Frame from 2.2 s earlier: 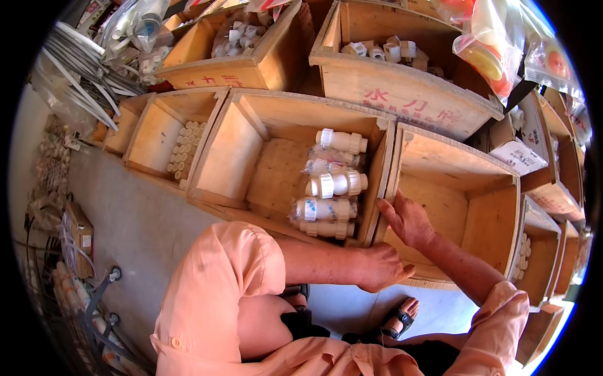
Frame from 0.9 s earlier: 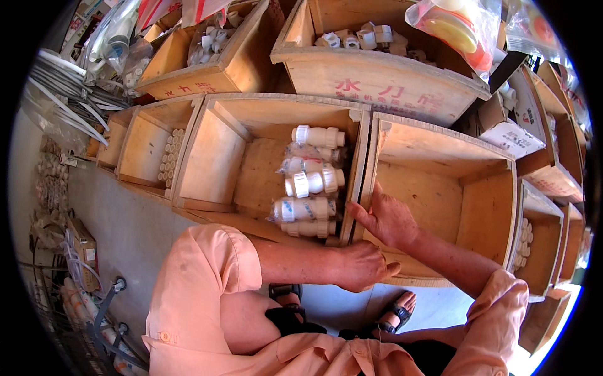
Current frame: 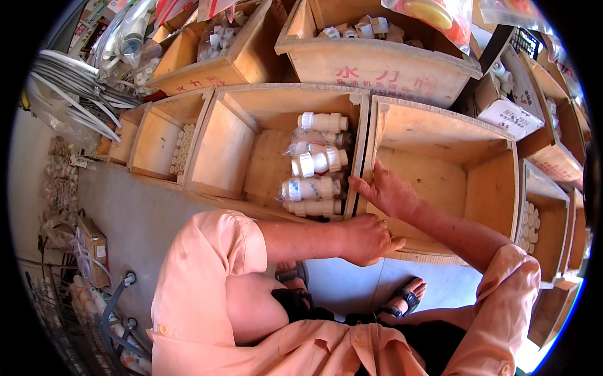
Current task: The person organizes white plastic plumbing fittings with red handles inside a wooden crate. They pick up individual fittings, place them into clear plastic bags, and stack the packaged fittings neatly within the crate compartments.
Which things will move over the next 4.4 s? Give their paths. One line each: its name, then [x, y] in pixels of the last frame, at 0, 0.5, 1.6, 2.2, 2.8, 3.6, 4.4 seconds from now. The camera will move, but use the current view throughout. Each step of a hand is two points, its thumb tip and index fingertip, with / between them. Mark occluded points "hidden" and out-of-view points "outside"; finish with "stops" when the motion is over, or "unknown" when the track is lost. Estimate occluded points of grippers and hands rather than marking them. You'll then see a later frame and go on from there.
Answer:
white plastic valve with red handle: [322, 122] [322, 122] [326, 123] [325, 125] [320, 120] [337, 112] [395, 124]
left hand: [375, 253]/[391, 242] [376, 258]/[391, 241] [313, 130]/[313, 113] [314, 135]/[316, 117] [313, 132]/[309, 115] [321, 103]/[330, 117] [373, 99]/[390, 143]
right hand: [352, 181]/[380, 163] [351, 182]/[380, 163] [353, 183]/[381, 165] [352, 185]/[380, 167] [353, 182]/[381, 165] [369, 172]/[387, 153] [407, 152]/[410, 117]

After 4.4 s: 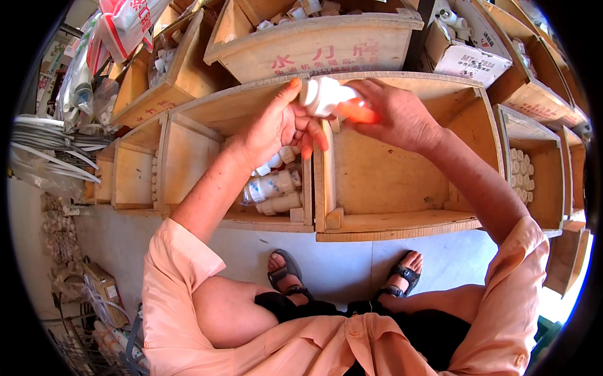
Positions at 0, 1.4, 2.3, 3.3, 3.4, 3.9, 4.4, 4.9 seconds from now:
white plastic valve with red handle: [334, 100] [354, 140] [361, 132] stops
left hand: [297, 82]/[333, 121] [359, 220]/[351, 214] [360, 221]/[352, 213] [360, 221]/[353, 212] [360, 221]/[353, 212] [360, 218]/[351, 212] [331, 152]/[335, 148] [277, 165]/[273, 142]
right hand: [353, 125]/[350, 88] [364, 150]/[361, 134] [373, 151]/[371, 126] [380, 146]/[387, 144] [380, 142]/[386, 140] [382, 147]/[387, 142] [393, 171]/[396, 159] [400, 167]/[401, 159]

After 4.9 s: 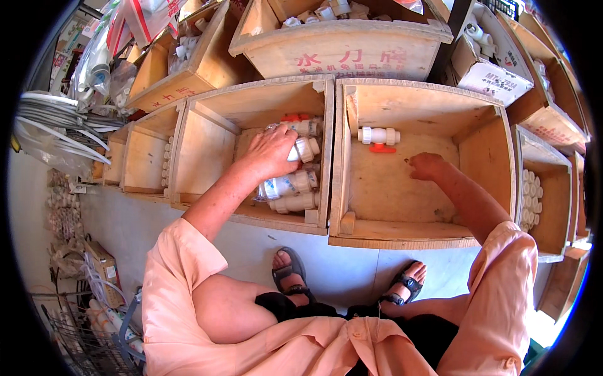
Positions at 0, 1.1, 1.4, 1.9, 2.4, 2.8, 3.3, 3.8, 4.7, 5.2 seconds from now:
white plastic valve with red handle: [296, 150] [385, 177] [385, 195] [394, 193] [388, 176] [373, 163] stops
left hand: [293, 164]/[291, 140] [365, 183]/[383, 157] [363, 204]/[385, 181] [374, 209]/[392, 187] [379, 235]/[365, 222] [379, 234]/[367, 220] [379, 233]/[367, 222] [377, 232]/[367, 221] [377, 231]/[368, 221] [378, 229]/[374, 220]
right hand: [414, 176]/[415, 168] [389, 170]/[380, 167] [385, 212]/[383, 184] [390, 208]/[389, 187] [398, 188]/[398, 171] [384, 173]/[383, 159] [387, 177]/[392, 157] [388, 176]/[394, 159] [397, 154]/[404, 145] [401, 159]/[407, 147]

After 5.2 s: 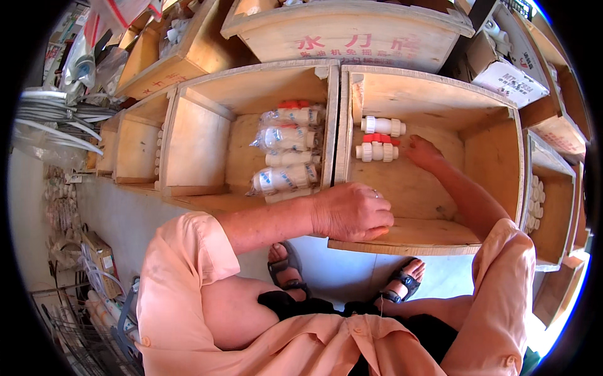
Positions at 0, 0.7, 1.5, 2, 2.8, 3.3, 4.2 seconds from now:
bagged white valve with red handle: [286, 138] [291, 139] [293, 137] [276, 113] [344, 121] [358, 126] [379, 188]
left hand: [381, 231]/[377, 222] [288, 150]/[292, 125] [290, 149]/[293, 124] [274, 114]/[283, 104] [333, 124]/[356, 98] [348, 119]/[364, 102] [362, 237]/[358, 231]
right hand: [405, 151]/[411, 139] [425, 180]/[425, 172] [424, 180]/[424, 174] [422, 180]/[423, 173] [375, 149]/[370, 143] [390, 141]/[384, 125] [392, 184]/[395, 177]

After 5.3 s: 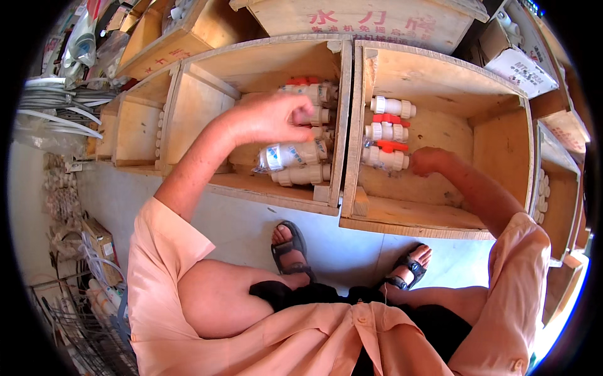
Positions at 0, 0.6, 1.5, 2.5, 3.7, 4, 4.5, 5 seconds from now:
bagged white valve with red handle: [291, 154] [291, 135] [375, 112] [388, 187] stops
white plastic valve with red handle: [318, 133] [318, 133] [318, 133] [318, 133] [306, 138] [305, 136] [294, 116] [341, 91]
left hand: [308, 136]/[307, 117] [292, 149]/[294, 129] [381, 124]/[381, 92] [368, 151]/[386, 129] [291, 147]/[299, 124] [298, 148]/[306, 124] [283, 108]/[298, 111] [331, 82]/[338, 86]
right hand: [419, 172]/[421, 174] [425, 178]/[429, 180] [399, 137]/[397, 128] [401, 186]/[402, 177] [410, 181]/[410, 171] [407, 182]/[408, 172] [408, 180]/[407, 170] [407, 115]/[396, 112]

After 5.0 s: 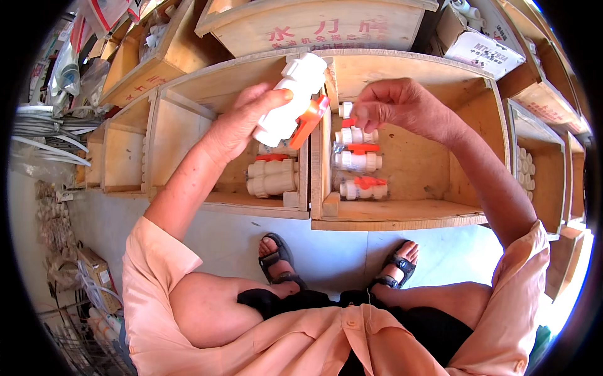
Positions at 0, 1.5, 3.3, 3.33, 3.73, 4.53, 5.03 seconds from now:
white plastic valve with red handle: [292, 101] [381, 125] [357, 127] [357, 127] [345, 132] [343, 130] hidden
left hand: [286, 94]/[298, 97] [359, 218]/[352, 212] [360, 221]/[351, 213] [360, 221]/[352, 213] [360, 222]/[351, 213] [361, 222]/[350, 214] [335, 137]/[341, 145]
right hand: [362, 114]/[354, 113] [371, 127]/[378, 125] [369, 136]/[374, 136] [369, 136]/[373, 136] [357, 140]/[364, 139] [353, 137]/[356, 136] [369, 132]/[371, 123]

